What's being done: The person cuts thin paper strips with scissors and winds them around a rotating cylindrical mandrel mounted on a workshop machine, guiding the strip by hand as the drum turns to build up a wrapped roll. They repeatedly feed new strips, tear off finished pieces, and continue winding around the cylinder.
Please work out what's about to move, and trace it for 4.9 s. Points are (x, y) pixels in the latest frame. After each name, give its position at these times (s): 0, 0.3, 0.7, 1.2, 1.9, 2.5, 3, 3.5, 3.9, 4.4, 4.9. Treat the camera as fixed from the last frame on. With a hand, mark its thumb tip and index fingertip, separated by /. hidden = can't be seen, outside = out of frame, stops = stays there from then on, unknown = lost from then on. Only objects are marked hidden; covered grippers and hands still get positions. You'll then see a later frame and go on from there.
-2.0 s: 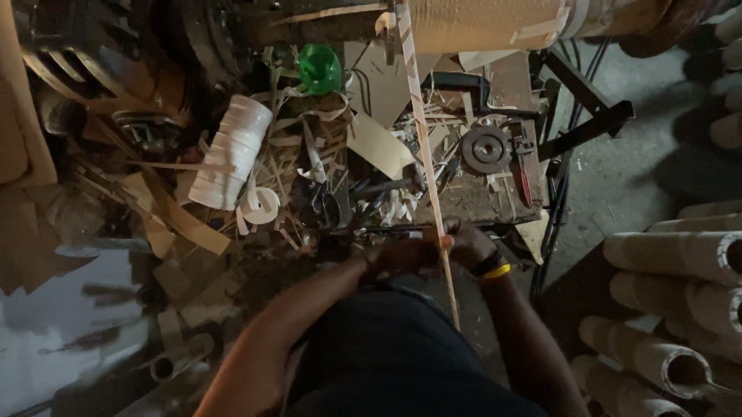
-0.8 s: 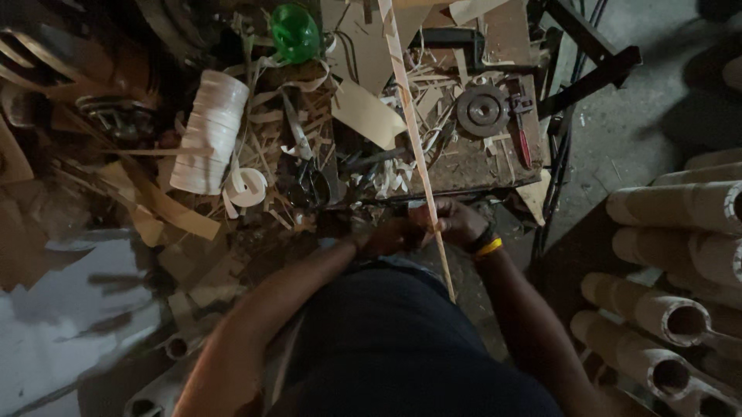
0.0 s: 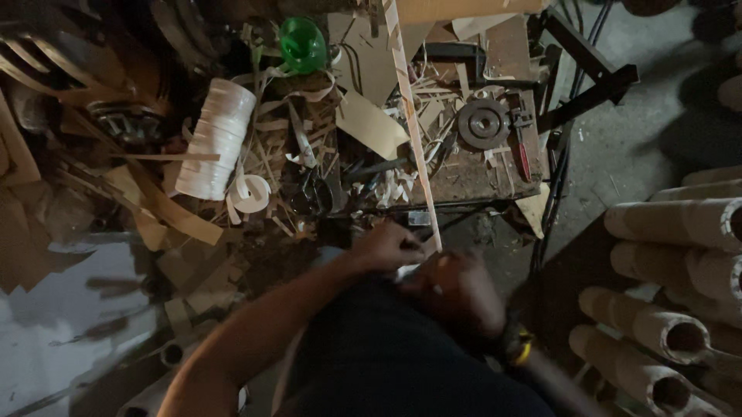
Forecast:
long thin paper-wrapped strip: (419, 151) (425, 174) (424, 168) (426, 163) (427, 160) (431, 178) (426, 167) (424, 150) (430, 126) (448, 142) (429, 146)
left hand: (422, 258)/(419, 257) (436, 255)/(437, 248) (432, 252)/(443, 247) (431, 265)/(431, 258) (443, 258)/(447, 262) (433, 269)/(438, 265) (453, 259)/(459, 252) (454, 246)/(414, 258) (336, 118)/(331, 119) (322, 48)/(308, 33) (327, 117)/(304, 80)
right hand: (420, 279)/(422, 273) (445, 236)/(433, 229) (443, 264)/(457, 277) (448, 259)/(446, 256) (440, 272)/(449, 276) (465, 269)/(458, 266) (448, 274)/(440, 269) (462, 275)/(462, 267) (465, 269)/(462, 267) (477, 280)/(473, 276) (458, 283)/(441, 284)

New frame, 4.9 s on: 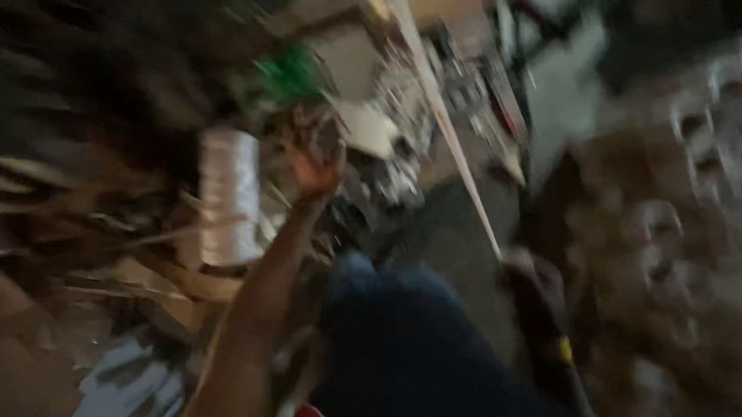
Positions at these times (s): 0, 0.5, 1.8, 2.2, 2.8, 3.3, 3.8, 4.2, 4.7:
long thin paper-wrapped strip: (450, 139) (452, 156) (454, 174) (448, 163) (453, 178) (456, 177) (451, 175) (449, 167) (445, 155)
left hand: (337, 137)/(303, 105) (464, 282)/(496, 261) (471, 247)/(473, 242) (461, 223)/(464, 213) (470, 278)/(484, 252) (474, 284)/(484, 266) (475, 245)/(471, 250) (469, 239)/(468, 237) (458, 254)/(460, 231)
right hand: (522, 263)/(503, 268) (521, 262)/(500, 265) (492, 241)/(473, 254) (485, 245)/(478, 241) (491, 255)/(479, 247) (491, 254)/(479, 244) (473, 264)/(473, 254) (492, 260)/(486, 258) (472, 243)/(480, 252)

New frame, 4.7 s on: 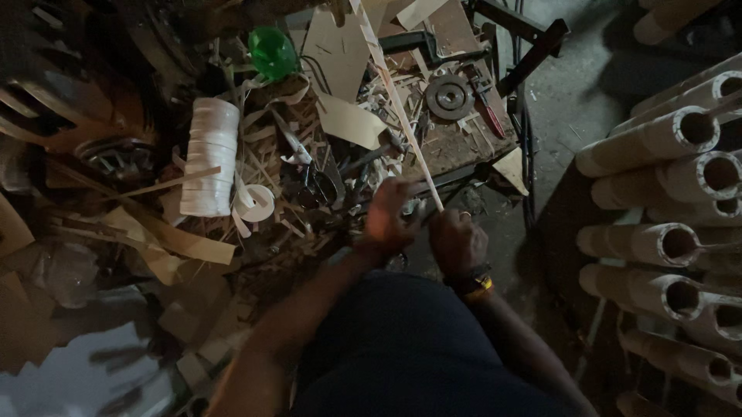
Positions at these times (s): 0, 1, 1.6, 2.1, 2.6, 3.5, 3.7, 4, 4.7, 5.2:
long thin paper-wrapped strip: (408, 130) (405, 125) (397, 102) (395, 97) (365, 28) outside outside outside outside outside
left hand: (415, 218)/(417, 195) (410, 216)/(435, 193) (385, 203)/(400, 176) (308, 118)/(308, 87) outside outside outside outside outside outside
right hand: (436, 215)/(445, 225) (435, 214)/(438, 223) (444, 221)/(433, 225) (404, 83)/(396, 83) (386, 80)/(388, 85) (368, 62)/(376, 85) (366, 55)/(374, 79) (367, 55)/(375, 79) (368, 54)/(375, 76) (364, 46)/(373, 68)

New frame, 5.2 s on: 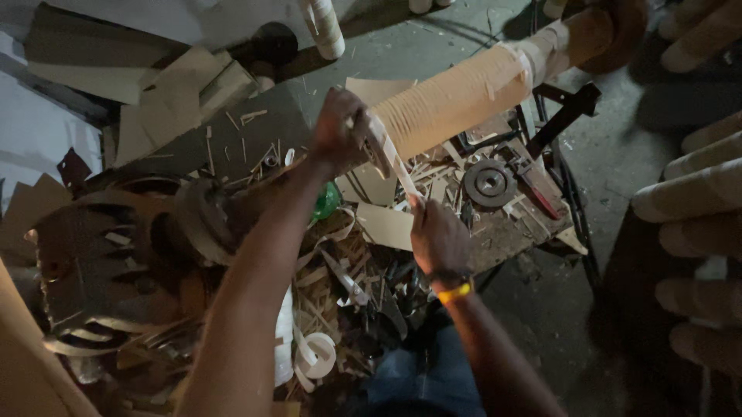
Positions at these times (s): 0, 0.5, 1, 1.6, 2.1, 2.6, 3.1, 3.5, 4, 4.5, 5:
long thin paper-wrapped strip: (400, 171) (388, 154) (379, 136) (381, 144) (421, 214) stops
hammer: hidden hidden hidden hidden hidden hidden (532, 262) (429, 21) (396, 42) (413, 69) (497, 179)
left hand: (366, 114)/(361, 113) (368, 99)/(365, 100) (366, 110)/(367, 111) (368, 109)/(369, 100) (381, 142)/(379, 114) (376, 156)/(362, 110) (384, 143)/(365, 99) (358, 115)/(334, 80) (365, 115)/(337, 85) (367, 116)/(339, 85) (379, 131)/(370, 107)
right hand: (413, 202)/(423, 216) (396, 165)/(406, 178) (389, 143)/(398, 158) (392, 146)/(398, 162) (449, 237)/(459, 244) (393, 268)/(402, 263) (498, 276)/(510, 268) (451, 47)/(460, 31) (418, 64)/(399, 52) (437, 86)/(420, 64) (496, 208)/(502, 186)

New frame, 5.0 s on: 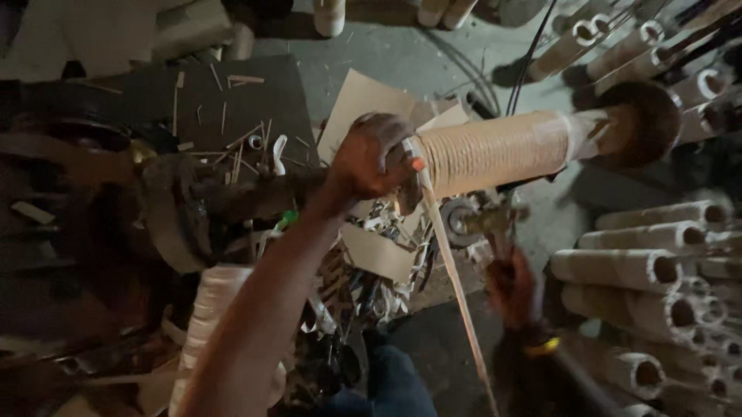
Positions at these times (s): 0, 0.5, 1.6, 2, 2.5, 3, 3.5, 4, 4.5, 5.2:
long thin paper-wrapped strip: (457, 284) (457, 284) (427, 221) (429, 216) (424, 202) (422, 184) (419, 181) (418, 180) (415, 170) (413, 159)
cylindrical mandrel with wound paper roll: (496, 154) (496, 154) (492, 153) (494, 151) (487, 151) (489, 149) (490, 152) (486, 148) (493, 140) (486, 142)
left hand: (417, 163)/(408, 130) (413, 155)/(404, 134) (417, 157)/(406, 135) (416, 154)/(406, 134) (411, 141)/(402, 121) (412, 154)/(401, 133) (410, 150)/(400, 133) (407, 151)/(400, 129) (407, 145)/(399, 126) (404, 119)/(402, 126)
right hand: (491, 266)/(501, 245) (416, 257)/(419, 253) (419, 235)/(415, 245) (420, 236)/(415, 248) (415, 214)/(411, 228) (413, 194)/(407, 207) (409, 191)/(405, 198) (407, 193)/(405, 203) (418, 182)/(417, 192) (413, 165)/(422, 180)

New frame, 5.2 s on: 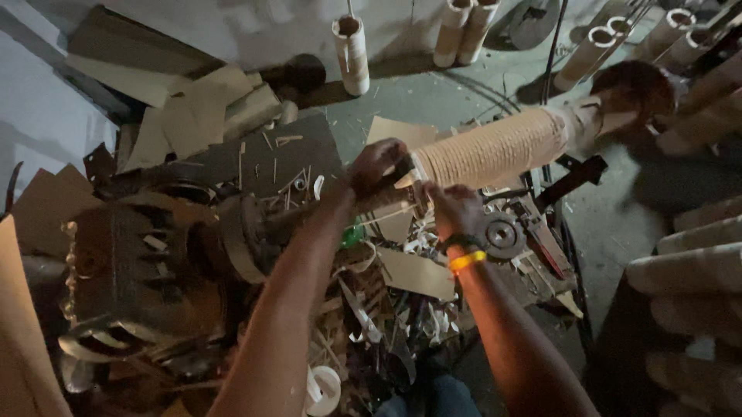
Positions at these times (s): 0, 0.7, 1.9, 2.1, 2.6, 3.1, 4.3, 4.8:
long thin paper-wrapped strip: (420, 174) (417, 171) (462, 266) (462, 266) (462, 266) (462, 266) hidden hidden
left hand: (408, 143)/(411, 151) (414, 142)/(408, 148) (404, 206)/(401, 190) (406, 218)/(402, 206) (427, 231)/(415, 231) (435, 254)/(429, 260) (438, 182)/(438, 180) unknown
right hand: (429, 183)/(442, 195) (426, 175)/(439, 190) (450, 269)/(453, 258) (429, 253)/(441, 234) (414, 227)/(417, 212) (414, 237)/(415, 227) (409, 220)/(411, 221) (331, 272)/(332, 270)

